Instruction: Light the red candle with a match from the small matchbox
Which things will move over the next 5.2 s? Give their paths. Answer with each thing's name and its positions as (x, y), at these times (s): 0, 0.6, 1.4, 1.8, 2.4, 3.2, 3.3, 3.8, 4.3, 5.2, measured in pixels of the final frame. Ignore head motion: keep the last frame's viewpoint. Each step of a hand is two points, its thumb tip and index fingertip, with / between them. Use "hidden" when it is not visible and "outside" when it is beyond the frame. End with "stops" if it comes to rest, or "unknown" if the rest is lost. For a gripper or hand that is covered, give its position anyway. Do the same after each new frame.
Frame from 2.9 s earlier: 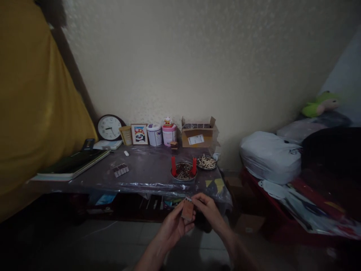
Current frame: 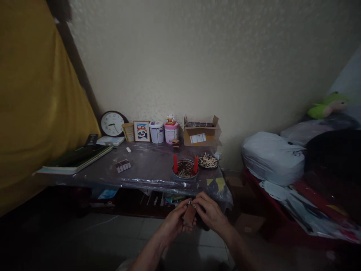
small brown matchbox: (190, 214) (187, 205) (185, 202) (185, 203) (189, 198) (189, 200) (189, 200) (185, 198) (186, 198) (186, 193)
left hand: (188, 205)/(191, 199) (183, 199)/(186, 192) (180, 197)/(182, 191) (181, 197)/(184, 195) (182, 198)/(184, 189) (188, 206)/(188, 194) (188, 206)/(189, 193) (184, 200)/(185, 192) (185, 200)/(186, 193) (183, 195)/(185, 192)
right hand: (197, 204)/(191, 205) (198, 196)/(198, 194) (189, 209)/(189, 192) (189, 208)/(189, 194) (192, 203)/(193, 192) (193, 203)/(192, 192) (193, 203)/(192, 192) (200, 194)/(199, 191) (200, 194)/(197, 192) (199, 194)/(195, 193)

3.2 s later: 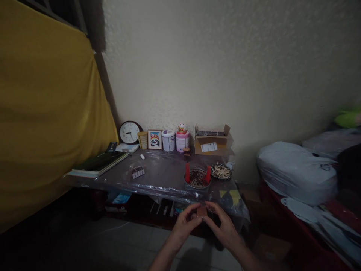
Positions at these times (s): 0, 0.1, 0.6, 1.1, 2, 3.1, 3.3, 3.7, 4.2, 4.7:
small brown matchbox: (201, 212) (201, 212) (198, 210) (199, 210) (199, 204) (199, 205) (198, 205) (197, 202) (192, 200) (192, 199)
wooden match: hidden hidden hidden hidden (206, 201) (205, 202) (213, 199) (215, 198) (225, 194) (224, 194)
left hand: (201, 218)/(201, 205) (201, 218)/(201, 205) (196, 212)/(197, 203) (198, 211)/(199, 204) (196, 206)/(197, 203) (196, 206)/(197, 203) (196, 206)/(196, 204) (193, 205)/(195, 203) (189, 202)/(190, 200) (189, 201)/(191, 201)
right hand: (206, 216)/(205, 204) (206, 216)/(205, 204) (214, 207)/(212, 203) (214, 206)/(210, 204) (212, 206)/(208, 205) (213, 206)/(209, 206) (216, 207)/(211, 205) (221, 199)/(218, 199) (227, 198)/(225, 200) (229, 197)/(227, 199)

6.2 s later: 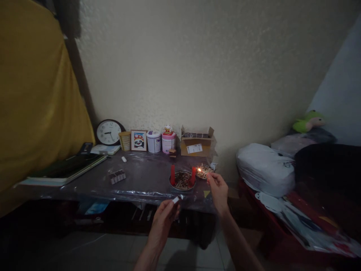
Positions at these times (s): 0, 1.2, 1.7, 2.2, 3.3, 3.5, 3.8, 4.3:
wooden match: (203, 172) (197, 168) (197, 168) (198, 167) (200, 167) (204, 166) (214, 180) (220, 183)
right hand: (209, 175)/(208, 175) (201, 170)/(201, 170) (201, 170)/(201, 170) (201, 169)/(201, 170) (203, 169)/(203, 170) (210, 167)/(209, 169) (220, 176)/(221, 180) (222, 183)/(223, 184)

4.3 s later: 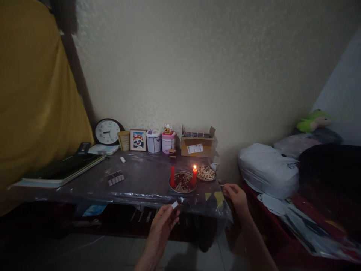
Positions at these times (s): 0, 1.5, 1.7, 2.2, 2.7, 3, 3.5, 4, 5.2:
small brown matchbox: (175, 205) (183, 217) (182, 218) (182, 218) (183, 218) (182, 218) (183, 219) (183, 220) (185, 221)
left hand: (171, 207)/(173, 208) (183, 219)/(182, 216) (182, 219)/(181, 215) (181, 221)/(181, 215) (183, 220)/(182, 215) (183, 221)/(182, 214) (184, 221)/(183, 215) (183, 222)/(183, 215) (185, 224)/(184, 216)
right hand: (224, 186)/(225, 187) (191, 216)/(188, 213) (185, 223)/(185, 216) (185, 223)/(184, 217) (185, 224)/(184, 217) stops

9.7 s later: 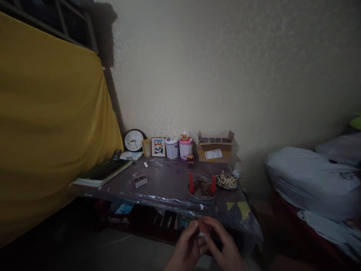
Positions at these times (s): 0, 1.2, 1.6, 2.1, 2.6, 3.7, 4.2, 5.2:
small brown matchbox: (203, 228) (207, 235) (206, 246) (206, 245) (205, 250) (206, 246) (208, 251) (201, 234)
left hand: (197, 223)/(202, 223) (202, 229)/(206, 222) (204, 229)/(213, 230) (203, 229)/(212, 240) (204, 230)/(212, 239) (204, 230)/(208, 225) (206, 233)/(213, 231) (196, 221)/(201, 216)
right hand: (206, 236)/(203, 221) (212, 228)/(209, 225) (211, 231)/(212, 236) (213, 230)/(213, 234) (214, 237)/(210, 241) (215, 233)/(209, 235) (213, 233)/(208, 234) (204, 248)/(203, 220)

